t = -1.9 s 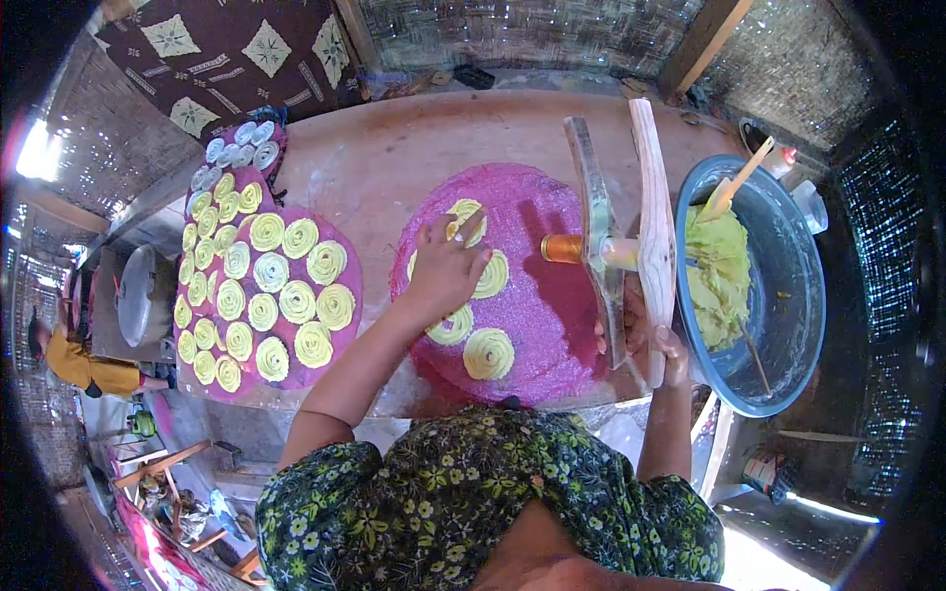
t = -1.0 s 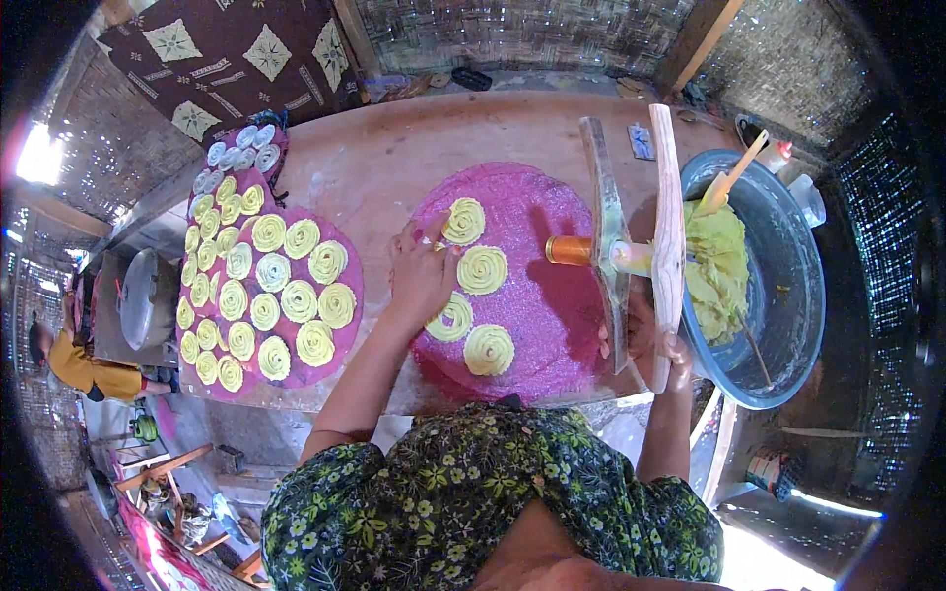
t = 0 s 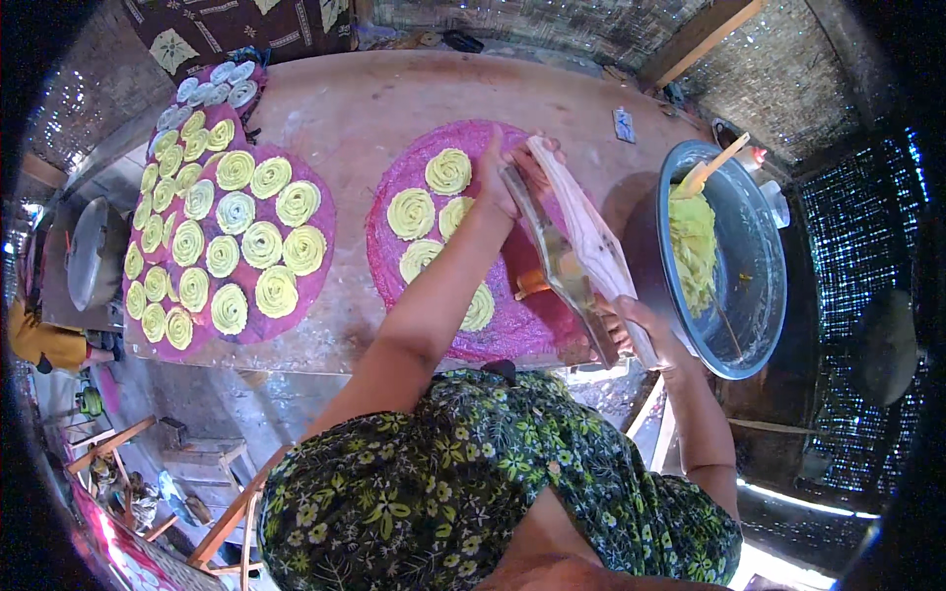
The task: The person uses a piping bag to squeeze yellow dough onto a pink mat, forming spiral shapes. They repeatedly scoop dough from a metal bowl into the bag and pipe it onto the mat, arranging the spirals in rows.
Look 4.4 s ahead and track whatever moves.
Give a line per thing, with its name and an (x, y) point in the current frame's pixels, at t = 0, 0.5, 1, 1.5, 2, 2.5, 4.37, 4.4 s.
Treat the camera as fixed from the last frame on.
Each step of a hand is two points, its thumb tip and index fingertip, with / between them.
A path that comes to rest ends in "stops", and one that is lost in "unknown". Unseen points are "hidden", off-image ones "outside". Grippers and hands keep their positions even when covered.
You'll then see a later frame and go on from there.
wooden dough press with orange metal barrel: (559, 273) (583, 264) (579, 259) (558, 280) (574, 273) (544, 229) (537, 242) (536, 245)
wooden press handle with white plunger: (594, 251) (624, 246) (614, 242) (589, 260) (612, 247) (583, 213) (558, 218) (559, 217)
left hand: (490, 127)/(539, 135) (490, 105)/(549, 115) (497, 81)/(553, 101) (495, 120)/(510, 127) (490, 89)/(505, 93) (450, 51)/(504, 70) (441, 93)/(457, 110) (441, 93)/(455, 110)
right hand: (625, 301)/(596, 313) (654, 310)/(621, 317) (643, 312)/(619, 316) (618, 281)/(563, 294) (544, 290)/(540, 286) (632, 251)/(583, 276) (574, 242)/(532, 246) (570, 240)/(532, 246)

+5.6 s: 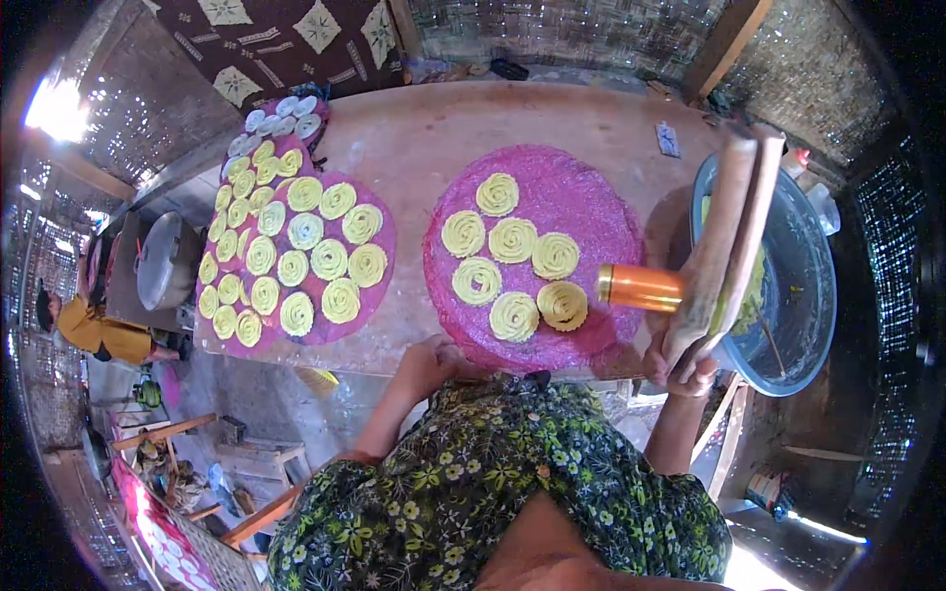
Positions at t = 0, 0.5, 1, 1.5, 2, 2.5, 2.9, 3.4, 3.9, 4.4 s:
wooden dough press with orange metal barrel: (692, 285) (757, 329) (701, 345) (460, 336) (427, 183) (302, 77) (342, 212) (347, 252) (330, 258) (425, 159)
wooden press handle with white plunger: (742, 259) (808, 318) (750, 338) (473, 328) (390, 325) (518, 91) (411, 271) (413, 286) (408, 287) hidden
round pink mesh mat: (532, 256) (533, 244) (542, 214) stops
thin flat dough knife: (772, 344) (772, 344) (772, 344) (772, 344) (772, 344) (772, 344) (744, 290) (747, 265) (726, 253) (780, 248)
left hand: (458, 353)/(449, 349) (444, 273)/(436, 240) (520, 130)/(517, 101) (520, 373)/(537, 354) (460, 322)/(474, 301) (307, 113)/(324, 78) (337, 202)/(344, 201) (384, 266)/(382, 268) (383, 269)/(379, 269) (420, 180)/(408, 135)
right hand: (716, 368)/(664, 320) (745, 421)/(709, 352) (705, 455)/(670, 403) (565, 310)/(559, 307) (321, 328)/(294, 272) (736, 151)/(709, 131) (758, 323)/(761, 320) (785, 305)/(782, 302) (740, 294)/(731, 282) (823, 317)/(817, 289)

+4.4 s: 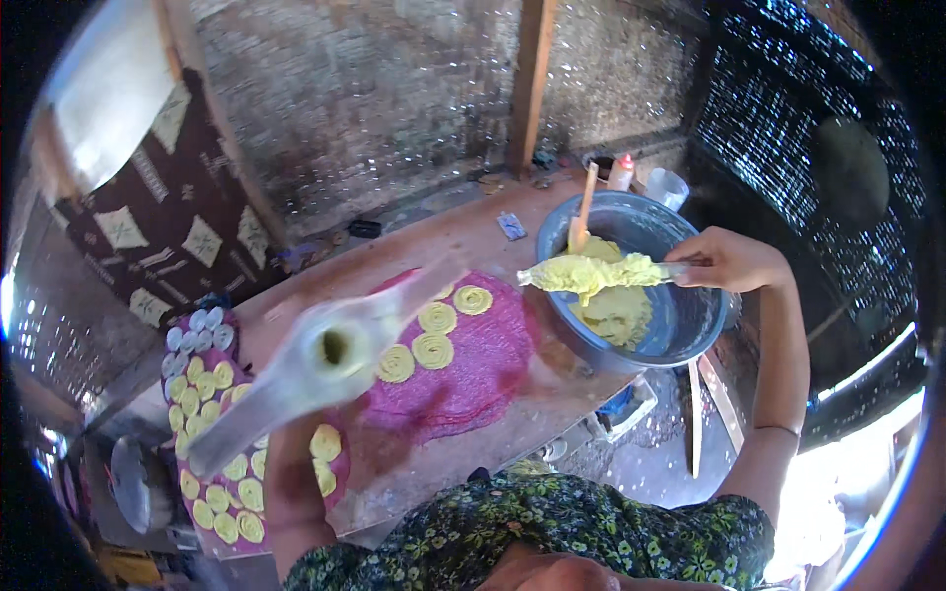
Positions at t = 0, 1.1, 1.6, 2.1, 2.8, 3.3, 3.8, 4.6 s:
wooden dough press with orange metal barrel: (334, 352) (341, 267) (363, 262) (311, 255) (383, 388) (427, 419) (483, 391) (431, 349)
wooden press handle with white plunger: hidden hidden (282, 330) (347, 318) (521, 366) (444, 394) (510, 311) (445, 317)
thin flat dough knife: (606, 273) (321, 218) (415, 287) (625, 315) (655, 325) stops
left hand: (337, 368)/(316, 338) (380, 259)/(364, 233) (385, 250)/(375, 237) (339, 254)/(336, 234) (421, 379)/(416, 352) (459, 457)/(462, 428) (363, 224)/(430, 166) (344, 291)/(364, 274)
right hand: (676, 286)/(663, 270) (459, 290)/(433, 242) (465, 322)/(457, 290) (644, 309)/(646, 299) (511, 396)/(515, 297) (470, 462)/(444, 368) (586, 389)/(495, 410) (493, 339)/(488, 362)

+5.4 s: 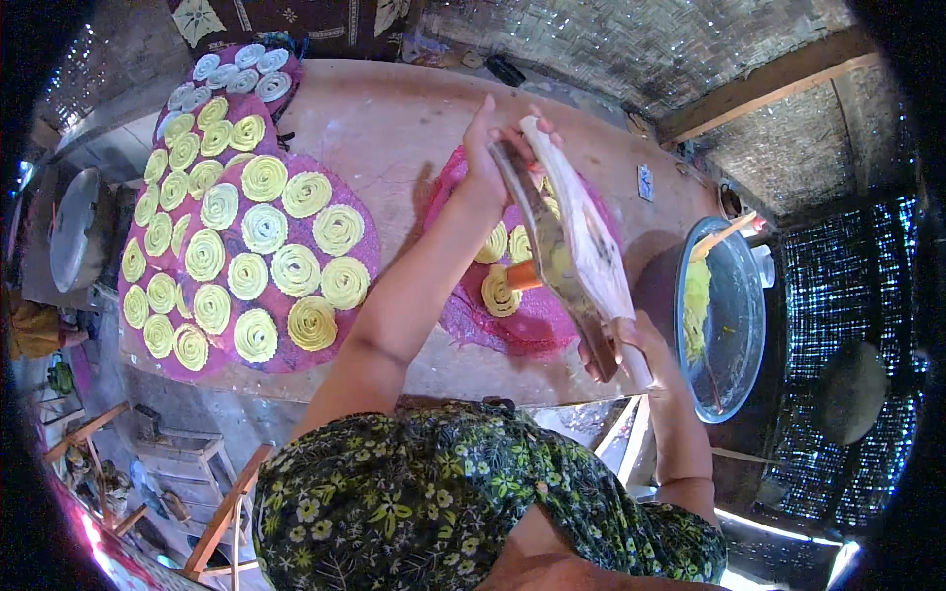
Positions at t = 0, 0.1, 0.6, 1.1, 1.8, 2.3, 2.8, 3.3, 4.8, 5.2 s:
wooden dough press with orange metal barrel: (550, 266) (552, 283) (548, 287) (557, 285) (584, 277) (596, 284) (595, 301) (618, 300) (519, 396) (559, 244)
wooden press handle with white plunger: (591, 244) (590, 266) (582, 270) (595, 267) (621, 269) (623, 270) (621, 288) (647, 285) (532, 393) (637, 409)
left hand: (480, 98)/(534, 122) (480, 116)/(533, 138) (486, 139)/(511, 145) (485, 116)/(512, 127) (531, 111)/(580, 143) (538, 140)/(578, 159) (542, 144)/(579, 167) (560, 155)/(587, 169) (542, 425)/(563, 392) (553, 381)/(574, 362)
right hand: (627, 322)/(591, 324) (626, 329)/(587, 334) (601, 301)/(553, 297) (533, 310)/(528, 309) (649, 302)/(599, 322) (652, 309)/(616, 339) (652, 328)/(625, 363) (660, 321)/(625, 313) (599, 315)/(568, 314) (613, 406)/(612, 363)

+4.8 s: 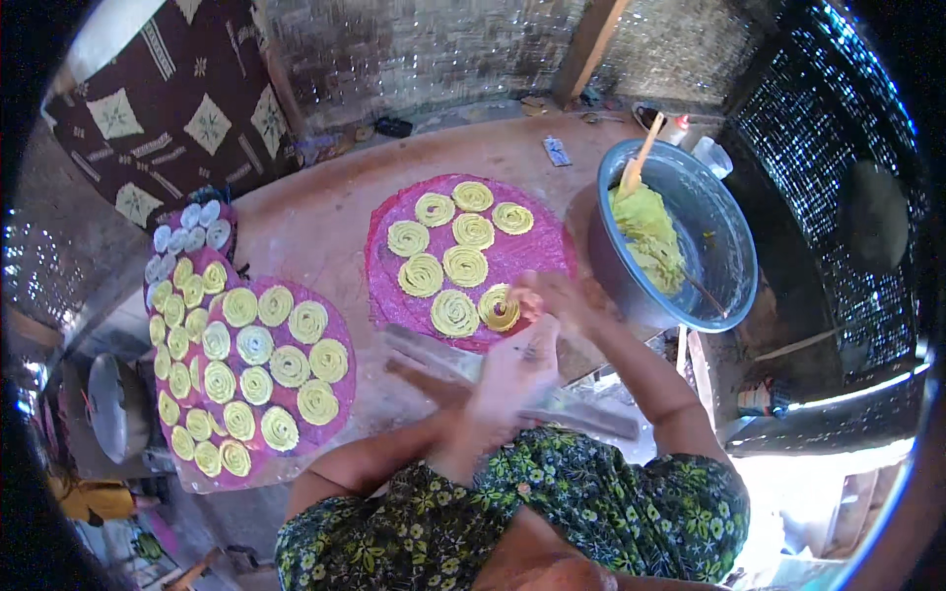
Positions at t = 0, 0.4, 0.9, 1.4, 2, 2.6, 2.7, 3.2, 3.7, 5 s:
wooden dough press with orange metal barrel: (495, 392) (441, 251) (432, 213) (283, 176) (474, 240) (432, 174) (448, 177) (503, 150) (488, 94) (560, 326)
wooden press handle with white plunger: (506, 384) (503, 350) (631, 199) (349, 244) (334, 224) (397, 268) (418, 268) (367, 207) (542, 254) (634, 314)
thin flat dough knife: (701, 291) (701, 291) (701, 291) (658, 253) (586, 234) (558, 100) (554, 93) (567, 196) (684, 279) (684, 279)
left hand: (526, 408)/(537, 371) (504, 365)/(519, 339) (436, 252)/(429, 228) (326, 209)/(320, 179) (493, 219)/(483, 189) (486, 176)/(476, 155) (511, 177)/(501, 155) (511, 153)/(499, 120) (494, 115)/(509, 86) (585, 364)/(571, 341)
right hand: (530, 289)/(512, 303) (470, 355)/(433, 320) (747, 194)/(725, 189) (701, 285)/(701, 284) (665, 255)/(649, 238) (621, 253)/(629, 191) (603, 248)/(613, 183) (596, 280)/(596, 245) (653, 258)/(650, 236) (627, 363)/(623, 284)

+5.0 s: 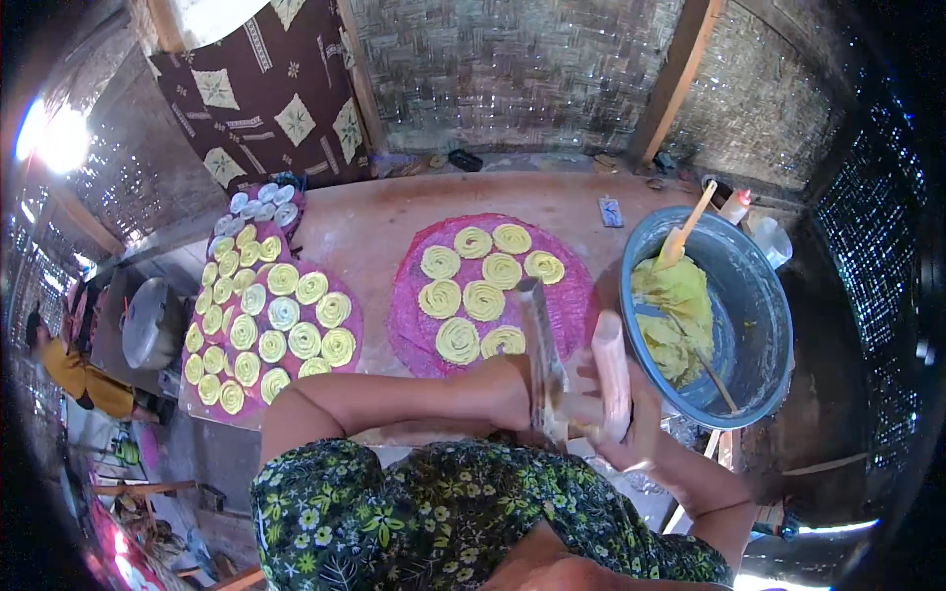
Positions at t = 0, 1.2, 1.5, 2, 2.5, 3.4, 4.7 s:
wooden dough press with orange metal barrel: (544, 377) (727, 289) (732, 328) (744, 319) (607, 329) (498, 306) (499, 317)
wooden press handle with white plunger: (610, 381) (779, 299) (764, 301) (777, 302) (670, 310) (525, 277) (524, 293)
round pink mesh mat: (489, 295) (489, 307) (482, 309) (469, 313) stops
left hand: (555, 422)/(553, 396) (525, 377)/(528, 367) (465, 397)/(474, 388) (411, 349)/(412, 329) (525, 185)/(570, 163) (437, 205)/(463, 200) (431, 206)/(455, 208)
right hand: (587, 430)/(608, 347) (773, 373)/(729, 334) (777, 317)/(735, 345) (792, 328)/(749, 346) (710, 371)/(595, 382) (554, 297)/(550, 333) (557, 307)/(526, 330)

